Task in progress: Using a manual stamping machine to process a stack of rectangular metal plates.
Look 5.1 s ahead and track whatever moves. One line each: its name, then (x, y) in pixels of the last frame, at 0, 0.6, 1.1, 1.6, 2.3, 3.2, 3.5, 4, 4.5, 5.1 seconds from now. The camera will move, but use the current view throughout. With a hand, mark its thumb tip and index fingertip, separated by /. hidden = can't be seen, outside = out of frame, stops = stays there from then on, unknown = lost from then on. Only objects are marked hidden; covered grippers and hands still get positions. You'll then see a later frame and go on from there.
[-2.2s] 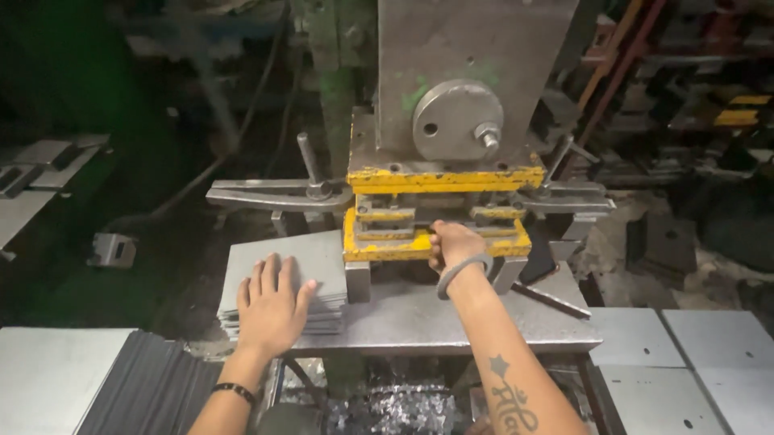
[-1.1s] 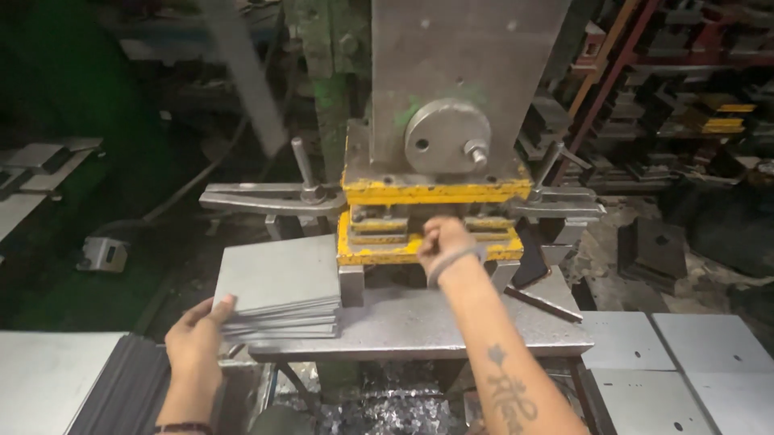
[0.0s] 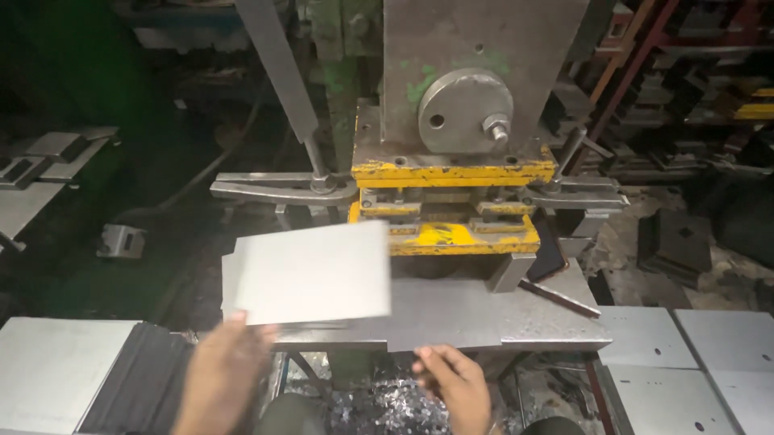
grey rectangular metal plate: (312, 273) (457, 249) (449, 226) (445, 222) (440, 219) (428, 326) stops
grey rectangular metal plate: hidden (282, 266) (282, 266) (282, 266) (282, 266) (370, 336) (448, 255) (441, 222) stops
left hand: (236, 315)/(258, 314) (399, 271)/(414, 280) (310, 269)/(303, 258) (331, 301)/(294, 252) (332, 300)/(294, 252) (373, 285)/(353, 281) (330, 278)/(304, 244) (332, 286)/(301, 247) stops
right hand: (429, 352)/(420, 358) (464, 280)/(462, 282) (438, 219)/(436, 220) (441, 214)/(439, 225) (442, 215)/(451, 226) (403, 358)/(392, 342) (472, 279)/(471, 275) (442, 214)/(436, 218) (446, 219)/(443, 221) (446, 217)/(440, 224)

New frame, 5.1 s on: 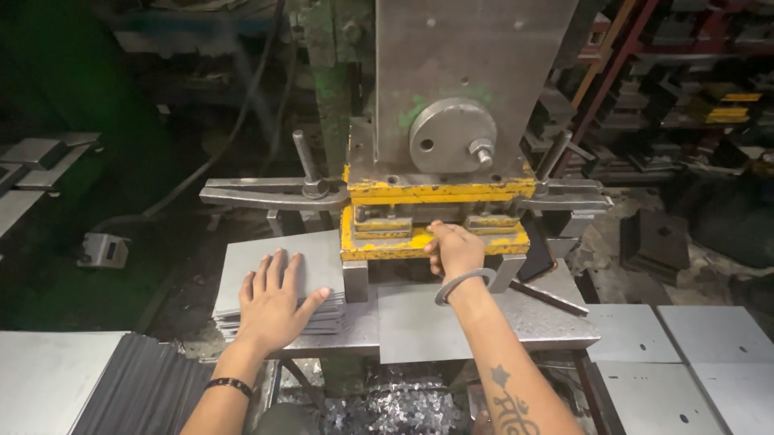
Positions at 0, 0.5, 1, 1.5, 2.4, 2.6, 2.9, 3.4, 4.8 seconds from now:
grey rectangular metal plate: (431, 227) (429, 227) (429, 271) (435, 329) (429, 324) stops
grey rectangular metal plate: (283, 266) (283, 266) (283, 266) (264, 282) (226, 210) (249, 254) (271, 285) (354, 333) (433, 226)
left hand: (325, 293)/(291, 254) (323, 294)/(291, 256) (327, 302)/(290, 254) (262, 296)/(272, 273) (196, 239)/(192, 229) (263, 293)/(258, 276) (290, 334)/(292, 301) (339, 275)/(331, 275) (326, 318)/(287, 258)
right hand: (437, 224)/(432, 231) (439, 213)/(441, 217) (453, 298)/(450, 301) (446, 352)/(442, 376) (440, 360)/(433, 385) (439, 363)/(432, 387) (438, 362)/(431, 387) (390, 369)/(374, 351) (431, 220)/(427, 232)

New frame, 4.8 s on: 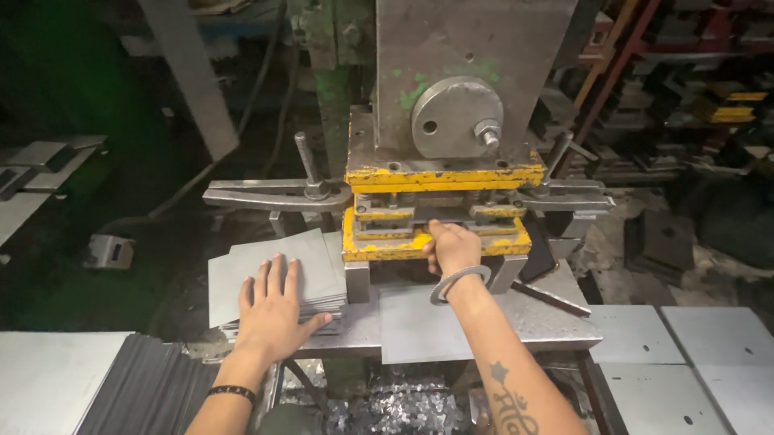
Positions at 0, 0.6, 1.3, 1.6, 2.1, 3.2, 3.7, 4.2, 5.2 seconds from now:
grey rectangular metal plate: (435, 227) (437, 254) (438, 288) (437, 321) hidden (425, 326) (425, 326) (425, 326) hidden
grey rectangular metal plate: (271, 271) (271, 271) (274, 275) (249, 269) (416, 312) (434, 228) (434, 226) (433, 223) (416, 328)
grey rectangular metal plate: hidden hidden hidden (284, 268) (284, 268) (284, 268) (284, 268) (284, 268) (270, 259)
left hand: (329, 319)/(290, 259) (326, 315)/(289, 257) (310, 314)/(287, 261) (280, 266)/(264, 262) (336, 268)/(317, 253) (321, 297)/(289, 257) (321, 296)/(288, 256) (320, 299)/(288, 259) (264, 291)/(277, 264)
right hand: (434, 221)/(430, 232) (436, 223)/(432, 228) (451, 325)/(442, 332) (448, 353)/(444, 367) (436, 334)/(430, 322) (438, 224)/(435, 228) (436, 229)/(431, 232) (439, 223)/(447, 231) (452, 358)/(447, 383)

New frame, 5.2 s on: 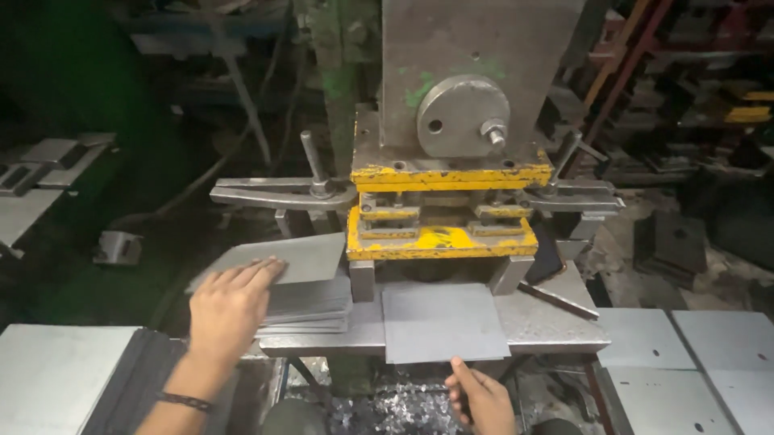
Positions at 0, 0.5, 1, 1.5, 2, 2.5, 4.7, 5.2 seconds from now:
grey rectangular metal plate: (269, 265) (256, 311) (423, 297) (433, 233) (429, 230) (427, 230) (418, 326) (418, 326)
grey rectangular metal plate: (302, 294) (302, 294) (302, 294) (302, 294) (302, 294) (302, 294) (255, 286) (240, 276)
left hand: (267, 294)/(278, 267) (283, 319)/(268, 304) (320, 290)/(288, 253) (335, 322)/(298, 260) (335, 324)/(296, 261) (333, 324)/(296, 261) (298, 337)/(287, 272) (295, 336)/(285, 271)
right hand: (456, 360)/(452, 385) (429, 373)/(421, 384) (446, 329)/(439, 323) (436, 239)/(429, 239) (433, 225)/(426, 232) (433, 223)/(424, 231) unknown

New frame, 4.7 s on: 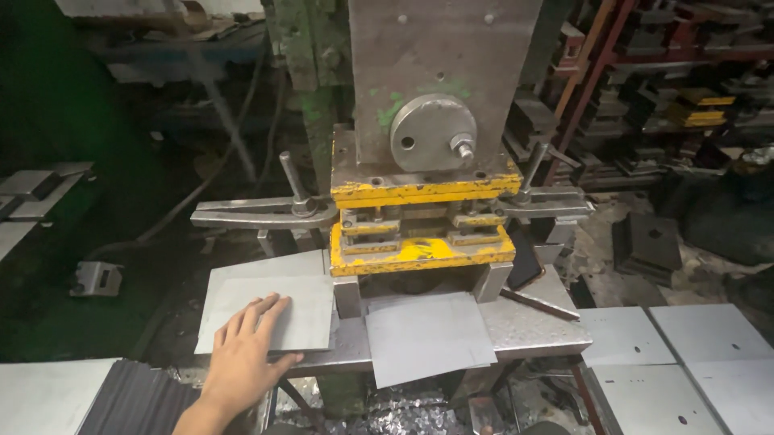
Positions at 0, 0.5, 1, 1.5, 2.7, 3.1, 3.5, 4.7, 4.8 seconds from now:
grey rectangular metal plate: (266, 314) (260, 311) (265, 306) (365, 388) (426, 242) hidden hidden (416, 352) (416, 352)
grey rectangular metal plate: (271, 266) (271, 266) (271, 266) (271, 266) (271, 266) (271, 266) (271, 266) (406, 332) (435, 296)
left hand: (296, 360)/(284, 294) (293, 359)/(282, 294) (262, 333)/(281, 302) (374, 337)/(356, 334) (326, 358)/(279, 290) (324, 357)/(279, 287) (323, 358)/(279, 289) (320, 295)/(292, 275) (325, 316)/(278, 275)

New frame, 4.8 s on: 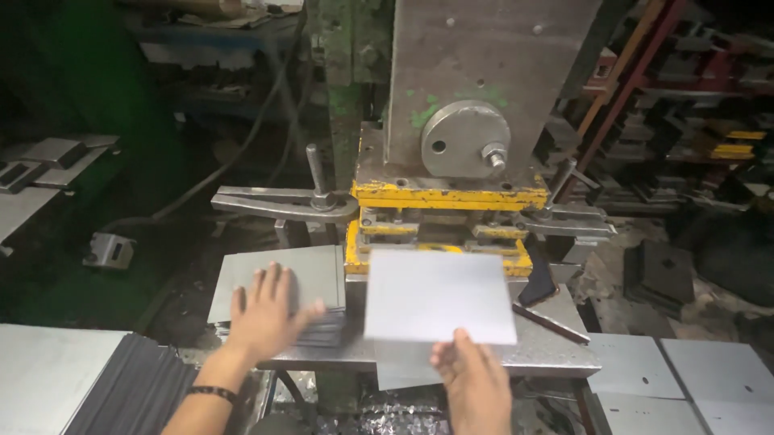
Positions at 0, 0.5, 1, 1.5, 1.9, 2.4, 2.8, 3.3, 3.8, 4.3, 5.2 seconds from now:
grey rectangular metal plate: (439, 297) (438, 244) (438, 243) (437, 246) (436, 248) (435, 251) (440, 344) (424, 345) stops
grey rectangular metal plate: (278, 278) (278, 278) (278, 278) (278, 278) (278, 278) (278, 278) (280, 295) (390, 366) (436, 246) (437, 243) hidden
left hand: (328, 306)/(285, 260) (328, 336)/(292, 270) (328, 338)/(292, 269) (327, 339)/(292, 269) (325, 333)/(293, 268) (321, 328)/(291, 267) (280, 309)/(281, 279) (348, 298)/(335, 285) (327, 334)/(293, 271) stops
right hand: (461, 334)/(450, 339) (432, 249)/(423, 250) (439, 242)/(431, 244) (438, 243)/(431, 249) (441, 245)/(436, 248) (437, 256)/(437, 260) (449, 380)/(441, 395) (410, 374)/(413, 351) (458, 263)/(453, 263) (433, 240)/(429, 243) (440, 244)/(438, 244)

